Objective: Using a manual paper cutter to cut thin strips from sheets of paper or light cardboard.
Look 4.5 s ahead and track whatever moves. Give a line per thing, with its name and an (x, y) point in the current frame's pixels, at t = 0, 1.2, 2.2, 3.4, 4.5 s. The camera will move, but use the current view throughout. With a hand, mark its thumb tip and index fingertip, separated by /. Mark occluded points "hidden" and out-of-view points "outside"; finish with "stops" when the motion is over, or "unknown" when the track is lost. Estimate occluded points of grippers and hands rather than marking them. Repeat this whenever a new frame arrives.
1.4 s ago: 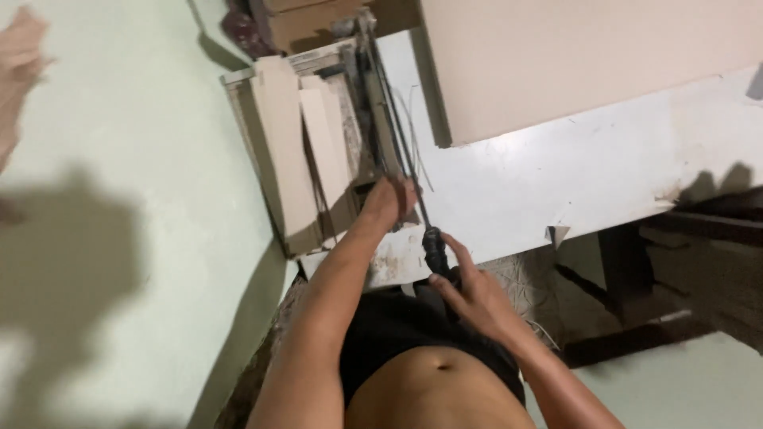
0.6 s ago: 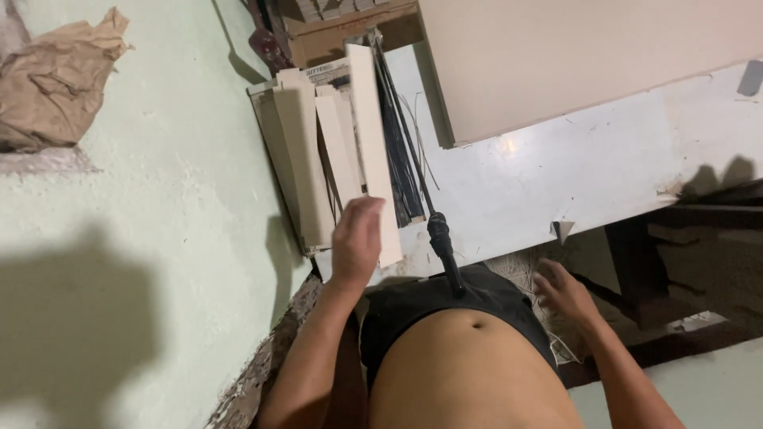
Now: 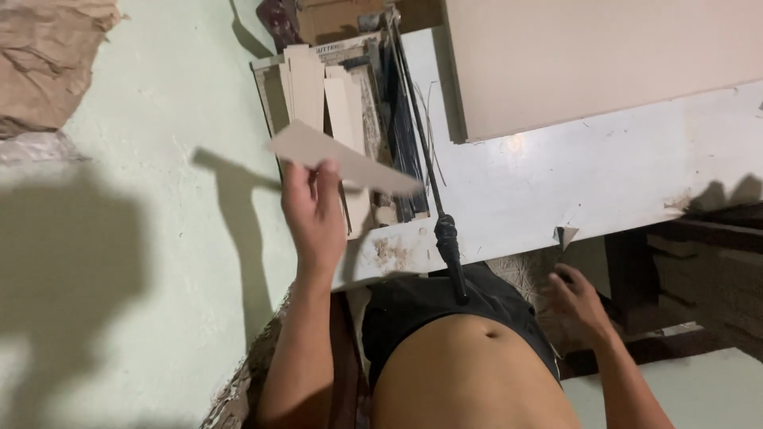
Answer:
large beige cardboard sheet: (602, 57) (602, 57) (607, 35) (670, 13) (592, 80)
beige cardboard strip: (346, 161) (350, 135) stops
left hand: (340, 160)/(340, 165) (380, 171)/(367, 143) (495, 115)/(462, 107) (546, 88)/(537, 100) (378, 246)/(379, 238)
right hand: (548, 275)/(556, 265) (532, 274)/(539, 266) (529, 101)/(529, 123) (585, 91)/(575, 112) (546, 133)/(534, 151)

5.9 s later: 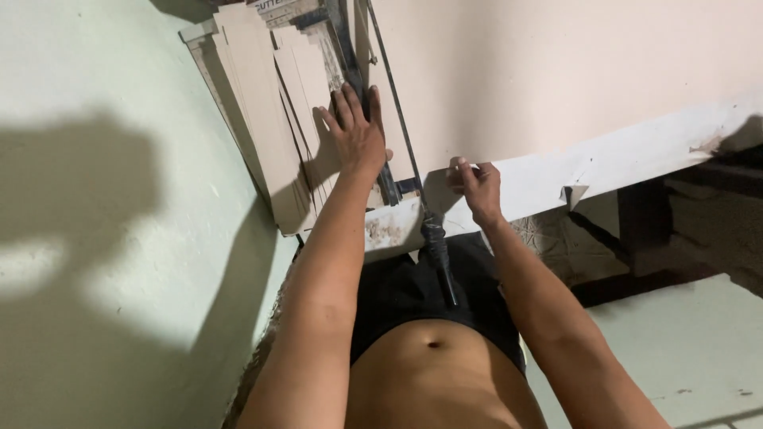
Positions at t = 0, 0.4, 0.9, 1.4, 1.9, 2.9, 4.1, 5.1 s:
large beige cardboard sheet: (554, 74) (567, 65) (570, 60) (580, 67) (566, 67) (567, 58) (570, 83) (563, 67)
beige cardboard strip: hidden hidden (384, 100) (338, 133) (334, 121) (334, 121) hidden hidden
beige cardboard strip: hidden hidden hidden hidden hidden (365, 106) (322, 115) (327, 113)
left hand: (391, 154)/(372, 86) (390, 155)/(373, 92) (411, 153)/(399, 140) (352, 173)/(361, 166) (391, 154)/(371, 93) (384, 179)/(384, 181) (350, 169)/(354, 145) (396, 152)/(378, 85)
right hand: (457, 158)/(457, 161) (412, 251)/(432, 204) (440, 243)/(462, 202) (507, 163)/(514, 168) (464, 158)/(461, 172) (457, 234)/(455, 204) (490, 161)/(487, 166) (482, 138)/(474, 149)

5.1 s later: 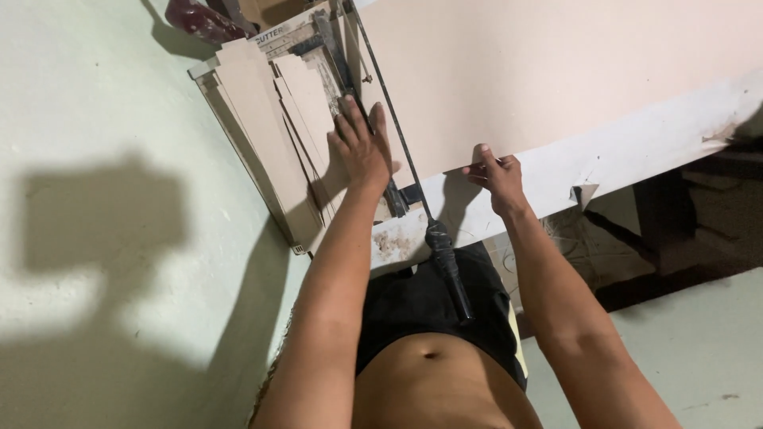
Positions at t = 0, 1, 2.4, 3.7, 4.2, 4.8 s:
large beige cardboard sheet: (554, 72) (564, 62) (564, 62) (577, 53) (579, 47) (584, 22)
beige cardboard strip: hidden (381, 116) (327, 134) hidden hidden hidden
beige cardboard strip: hidden hidden (379, 106) (329, 133) (329, 133) hidden
beige cardboard strip: hidden hidden hidden hidden (382, 106) (332, 140)
left hand: (400, 166)/(376, 104) (412, 172)/(412, 157) (400, 170)/(385, 120) (396, 171)/(374, 116) (405, 153)/(404, 126) (357, 192)/(367, 178)
right hand: (483, 146)/(477, 157) (465, 204)/(476, 191) (434, 263)/(454, 214) (428, 240)/(448, 192) (440, 258)/(455, 218) (509, 124)/(507, 138)

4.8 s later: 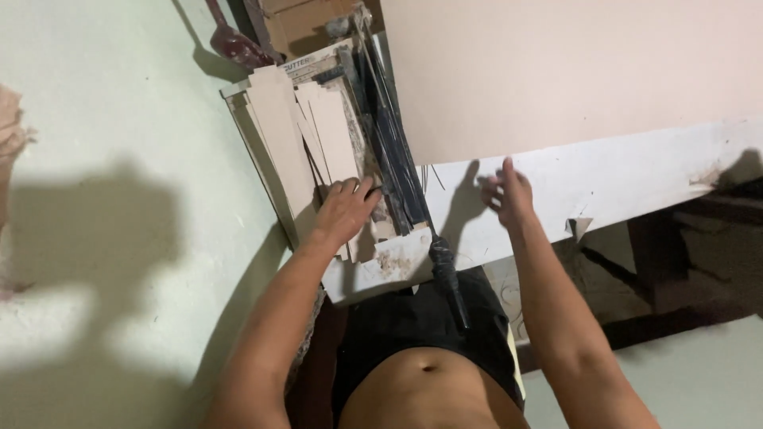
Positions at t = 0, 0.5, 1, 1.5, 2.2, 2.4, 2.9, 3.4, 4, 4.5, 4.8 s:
large beige cardboard sheet: (572, 72) (577, 97) (554, 101) (562, 94) (561, 98) (549, 104) (556, 99) (560, 96) (552, 105) (545, 101) (547, 98)
beige cardboard strip: hidden hidden hidden (391, 126) (337, 163) (335, 150) (335, 150) (335, 150) hidden hidden hidden
beige cardboard strip: hidden hidden hidden hidden hidden hidden hidden (393, 131) (330, 161) stops
left hand: (362, 210)/(372, 197) (380, 205)/(382, 187) (402, 192)/(384, 139) (400, 191)/(384, 137) (375, 223)/(382, 215) (381, 192)/(386, 168) (401, 192)/(383, 142) (379, 139)/(386, 129) (385, 196)/(392, 166) (400, 190)/(384, 137) (399, 188)/(384, 133)
right hand: (506, 156)/(503, 169) (520, 197)/(524, 201) (486, 187)/(489, 196) (435, 260)/(441, 224) (517, 181)/(523, 190) (493, 193)/(501, 197) (429, 272)/(448, 222) (441, 272)/(459, 234) (474, 197)/(478, 200) (428, 269)/(447, 224) (434, 263)/(440, 223)

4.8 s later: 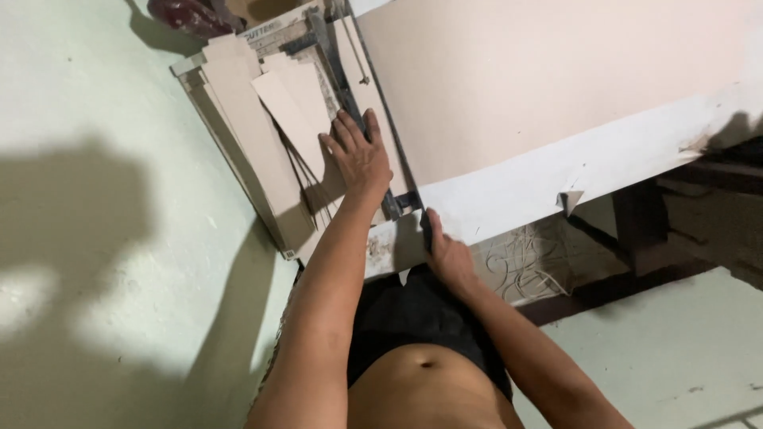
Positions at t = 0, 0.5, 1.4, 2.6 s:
paper cutter blade arm with black handle: (423, 211) (433, 226) stops
large beige cardboard sheet: (548, 72) (562, 73) (547, 74) (529, 86)
beige cardboard strip: (372, 105) (355, 136) (323, 130) hidden
left hand: (388, 174)/(369, 114) (386, 207)/(382, 215) (395, 180)/(371, 119) (402, 180)/(377, 130)
right hand: (429, 253)/(434, 211) (506, 158)/(517, 165) (422, 269)/(450, 213) (477, 175)/(477, 175)

